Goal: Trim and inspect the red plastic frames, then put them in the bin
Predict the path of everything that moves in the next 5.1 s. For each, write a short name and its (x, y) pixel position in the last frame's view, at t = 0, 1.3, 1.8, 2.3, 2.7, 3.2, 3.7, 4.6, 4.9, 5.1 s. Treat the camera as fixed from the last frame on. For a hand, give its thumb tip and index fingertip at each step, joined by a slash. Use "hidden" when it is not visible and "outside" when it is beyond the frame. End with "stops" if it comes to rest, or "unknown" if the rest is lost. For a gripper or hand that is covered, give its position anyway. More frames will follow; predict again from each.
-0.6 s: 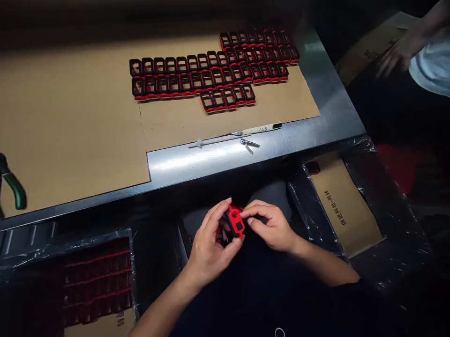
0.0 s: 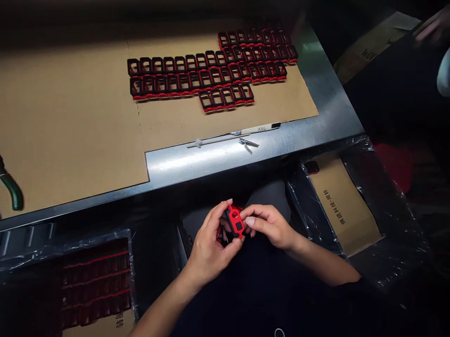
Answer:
red and black plastic frame: (236, 222) (232, 217) (229, 220) (226, 225) (237, 234) (235, 230) (241, 230) (237, 220) (230, 225) (242, 235)
red and black plastic frame: (219, 235) (220, 226) (216, 230) (211, 235) (222, 245) (220, 239) (224, 239) (220, 233) (213, 236) (226, 245)
metal nail clipper: (248, 144) (248, 144) (247, 142) (250, 225) (254, 236) (250, 226) (259, 224) (246, 249) (252, 246) (259, 236)
right hand: (243, 221)/(237, 222) (241, 184)/(244, 186) (244, 151)/(247, 144) (256, 224)/(248, 210) (255, 246)/(251, 247) (261, 229)/(256, 220) (265, 219)/(250, 217) (244, 250)/(237, 243) (259, 246)/(251, 241) (262, 246)/(258, 244)

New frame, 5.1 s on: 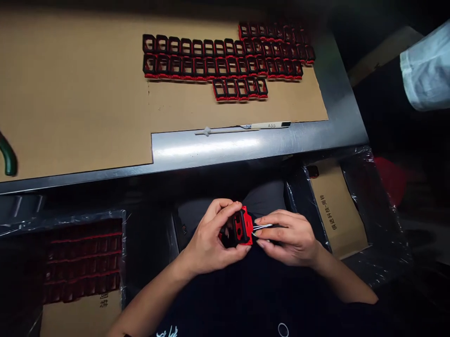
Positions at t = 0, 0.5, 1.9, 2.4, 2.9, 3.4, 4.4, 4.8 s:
red and black plastic frame: (243, 227) (241, 228) hidden (227, 228) (229, 235) (224, 229) (228, 226) (267, 200)
red and black plastic frame: (226, 234) hidden hidden hidden hidden (212, 234) (214, 231) (226, 222)
metal nail clipper: (262, 227) (259, 234) (273, 136) stops
right hand: (262, 239)/(258, 237) (254, 247)/(252, 244) (270, 140)/(272, 133) (236, 230)/(225, 223) (240, 230)/(230, 237) (232, 244)/(227, 223) (232, 235)/(234, 218) (279, 197)/(272, 192)

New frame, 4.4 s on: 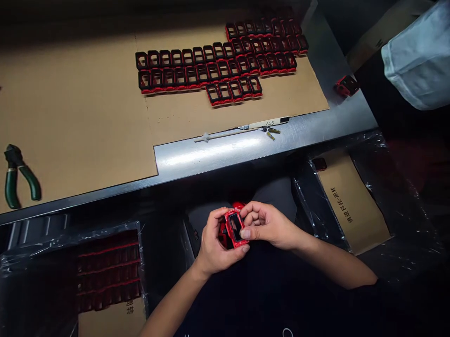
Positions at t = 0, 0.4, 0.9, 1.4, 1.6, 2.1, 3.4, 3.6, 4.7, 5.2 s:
red and black plastic frame: (236, 228) (272, 199) (326, 163) stops
red and black plastic frame: (223, 234) (235, 224) (240, 226) (242, 220) (248, 203) (252, 214) (245, 212) (244, 216) (245, 220) (254, 228)
left hand: (249, 245)/(230, 211) (250, 229)/(242, 198) (252, 217)/(245, 210) (253, 209)/(245, 205) (244, 186)/(240, 186) (252, 234)/(253, 216) (230, 215)/(225, 200) (246, 229)/(241, 202) (243, 229)/(227, 198) (255, 247)/(225, 201)
right hand: (241, 238)/(242, 220) (285, 195)/(279, 190) (330, 155)/(332, 155) (346, 149)/(348, 148) (318, 160)/(321, 155) (248, 211)/(241, 203) (247, 225)/(245, 223) (247, 225)/(242, 228) (253, 221)/(247, 214) (263, 218)/(253, 223)

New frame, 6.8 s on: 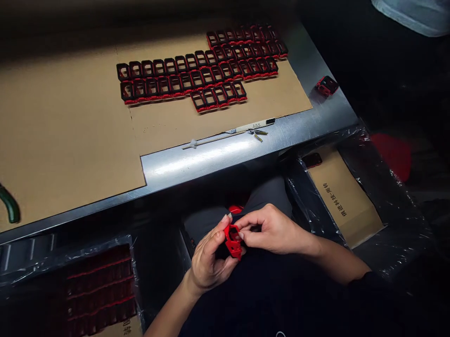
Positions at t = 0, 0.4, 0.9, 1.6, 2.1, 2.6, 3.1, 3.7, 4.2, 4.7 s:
red and black plastic frame: (233, 241) (236, 245) (236, 246) (236, 246) (230, 241) (229, 238) (230, 236) (229, 233) (232, 229) (232, 228)
left hand: (240, 249)/(223, 233) (240, 249)/(228, 239) (240, 251)/(228, 239) (242, 253)/(228, 235) (242, 264)/(219, 225) (241, 264)/(225, 225) (243, 258)/(226, 223) (245, 248)/(228, 223) (243, 243)/(227, 219) (244, 244)/(226, 220)
right hand: (241, 236)/(228, 235) (239, 239)/(232, 239) (239, 240)/(232, 240) (239, 243)/(233, 240) (239, 239)/(232, 232) (230, 242)/(232, 235) (228, 236)/(231, 231) (226, 240)/(231, 229) (236, 233)/(229, 223) (236, 227)/(228, 224)

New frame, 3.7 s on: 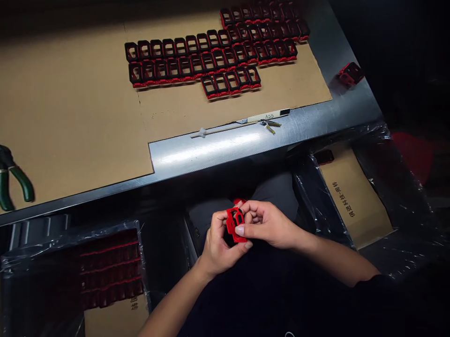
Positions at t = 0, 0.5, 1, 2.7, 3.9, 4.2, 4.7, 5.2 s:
red and black plastic frame: (236, 226) (239, 222) (239, 221) (159, 297) hidden hidden hidden hidden
red and black plastic frame: (254, 77) (254, 77) (254, 77) hidden (249, 68) (234, 200) (240, 208) (236, 214)
red and black plastic frame: (243, 80) (243, 80) (243, 80) hidden (242, 73) (236, 126) (223, 243) (221, 244)
left hand: (252, 242)/(235, 216) (249, 236)/(235, 211) (250, 237)/(233, 213) (157, 295)/(158, 295) (228, 208)/(226, 192) (208, 191)/(221, 177) (243, 235)/(236, 219) (238, 230)/(237, 232)
right hand: (234, 233)/(238, 222) (243, 226)/(236, 216) (243, 220)/(235, 216) (197, 225)/(205, 221) (250, 76)/(251, 71) (237, 202)/(241, 197) (228, 201)/(223, 194) (249, 197)/(241, 195)

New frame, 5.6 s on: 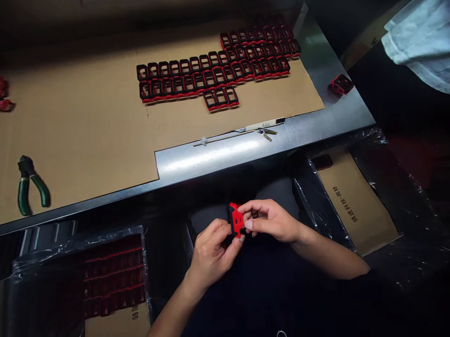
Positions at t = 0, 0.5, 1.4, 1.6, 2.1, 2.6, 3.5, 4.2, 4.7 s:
red and black plastic frame: (236, 221) (238, 213) (242, 217) (242, 218) (241, 218) (242, 220) (245, 224) stops
red and black plastic frame: (221, 252) (221, 259) (225, 236) (224, 238) (224, 235) (225, 236) (226, 239) stops
left hand: (240, 233)/(242, 232) (238, 232)/(246, 219) (247, 231)/(242, 217) (244, 231)/(241, 218) (242, 230)/(232, 210) (237, 229)/(228, 214) (243, 237)/(223, 198) (243, 235)/(223, 208) (247, 238)/(234, 200)
right hand: (241, 226)/(232, 215) (241, 225)/(237, 221) (253, 215)/(243, 218) (254, 215)/(248, 218) (251, 218)/(247, 218) (244, 232)/(242, 215) (246, 226)/(241, 218) (252, 222)/(249, 220) (249, 218)/(248, 219)

